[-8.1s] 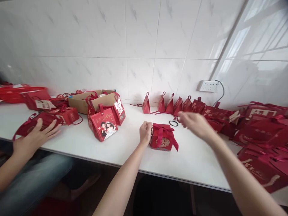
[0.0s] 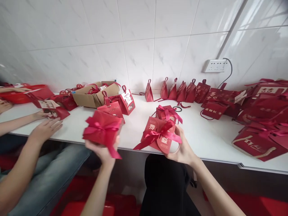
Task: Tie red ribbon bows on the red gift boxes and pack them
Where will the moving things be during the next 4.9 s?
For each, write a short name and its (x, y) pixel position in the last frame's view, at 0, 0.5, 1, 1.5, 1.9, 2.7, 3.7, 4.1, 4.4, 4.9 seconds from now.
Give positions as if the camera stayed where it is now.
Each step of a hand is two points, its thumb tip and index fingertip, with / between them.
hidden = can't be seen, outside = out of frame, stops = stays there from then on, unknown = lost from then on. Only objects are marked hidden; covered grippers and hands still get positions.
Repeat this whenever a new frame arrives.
red hexagonal gift box with bow and cord: (104, 131) (153, 132) (154, 132) (152, 134) (145, 131) (154, 130) stops
red rectangular gift box with gold characters and ribbon: (159, 135) (187, 138) (187, 139) (185, 141) (188, 141) (207, 154) (200, 164) (197, 154) (193, 143) (195, 143)
left hand: (119, 136)/(89, 135) (159, 138)/(136, 132) (159, 139)/(137, 133) (161, 140)/(137, 135) (155, 138)/(131, 132) (188, 152)/(187, 151) (195, 151)/(193, 147) (200, 145)/(195, 139) (189, 141)/(184, 139) (197, 135)/(192, 133)
right hand: (164, 151)/(173, 122) (186, 152)/(198, 127) (185, 153)/(197, 128) (184, 155)/(197, 130) (187, 156)/(200, 131) (204, 175)/(229, 140) (203, 184)/(212, 144) (205, 170)/(199, 134) (207, 151)/(195, 132) (206, 132)/(215, 145)

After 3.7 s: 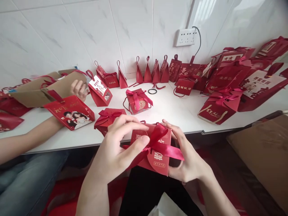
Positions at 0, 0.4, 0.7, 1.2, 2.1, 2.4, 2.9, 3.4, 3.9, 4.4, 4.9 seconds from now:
red rectangular gift box with gold characters and ribbon: (152, 148) (156, 137) (157, 126) (158, 126) (161, 128) (160, 130) (159, 132) (155, 125) (157, 125) (156, 124) (159, 129)
left hand: (145, 137)/(146, 132) (157, 127)/(155, 122) (152, 124)/(148, 123) (159, 117)/(156, 115) (141, 129)/(141, 141) (130, 127)/(133, 138) (95, 112)/(97, 123) (91, 112)/(87, 120) (90, 103)/(84, 109) unknown
right hand: (162, 163)/(166, 125) (167, 149)/(160, 116) (171, 130)/(161, 113) (167, 112)/(176, 123) (176, 119)/(177, 128) (177, 110)/(177, 115) (197, 94)/(198, 96) (206, 91)/(207, 97) (221, 90)/(220, 94) (200, 105)/(197, 107) (163, 117)/(168, 117)

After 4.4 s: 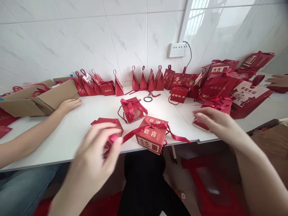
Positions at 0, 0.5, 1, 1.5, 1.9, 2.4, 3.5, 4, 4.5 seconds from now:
red rectangular gift box with gold characters and ribbon: (152, 135) (154, 139) (155, 140) (155, 140) (156, 142) (157, 143) (143, 137) (144, 130) (157, 138)
right hand: (193, 116)/(191, 117) (158, 128)/(163, 127) (159, 131)/(169, 130) (158, 131)/(170, 131) (159, 130)/(170, 131) (162, 119)/(173, 136) unknown

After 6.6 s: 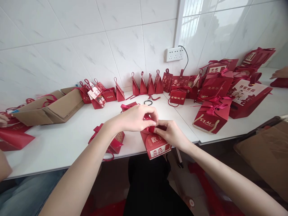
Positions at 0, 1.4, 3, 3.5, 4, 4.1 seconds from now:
red rectangular gift box with gold characters and ribbon: (155, 142) (154, 139) (153, 139) (147, 131) (156, 133) (156, 132)
left hand: (152, 122)/(154, 123) (151, 128)/(150, 128) (153, 125)/(153, 134) (155, 128)/(157, 129) (151, 133)/(152, 131) (150, 130)/(150, 126)
right hand: (153, 129)/(150, 132) (154, 125)/(152, 126) unknown

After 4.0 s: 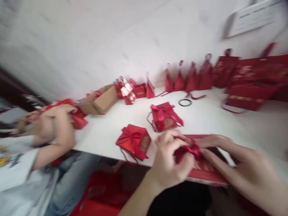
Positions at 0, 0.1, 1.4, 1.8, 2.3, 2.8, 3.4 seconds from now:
left hand: (190, 154)/(194, 152) (189, 150)/(191, 145) (190, 139)/(187, 140) (187, 139)/(185, 138) (182, 141)/(181, 144) (184, 153)/(184, 157) (180, 147)/(176, 154)
right hand: (205, 152)/(201, 152) (205, 148)/(199, 149) (209, 154)/(205, 153) (218, 151)/(212, 154) (221, 147)/(222, 156) (223, 157)/(224, 165) (219, 158)/(233, 168)

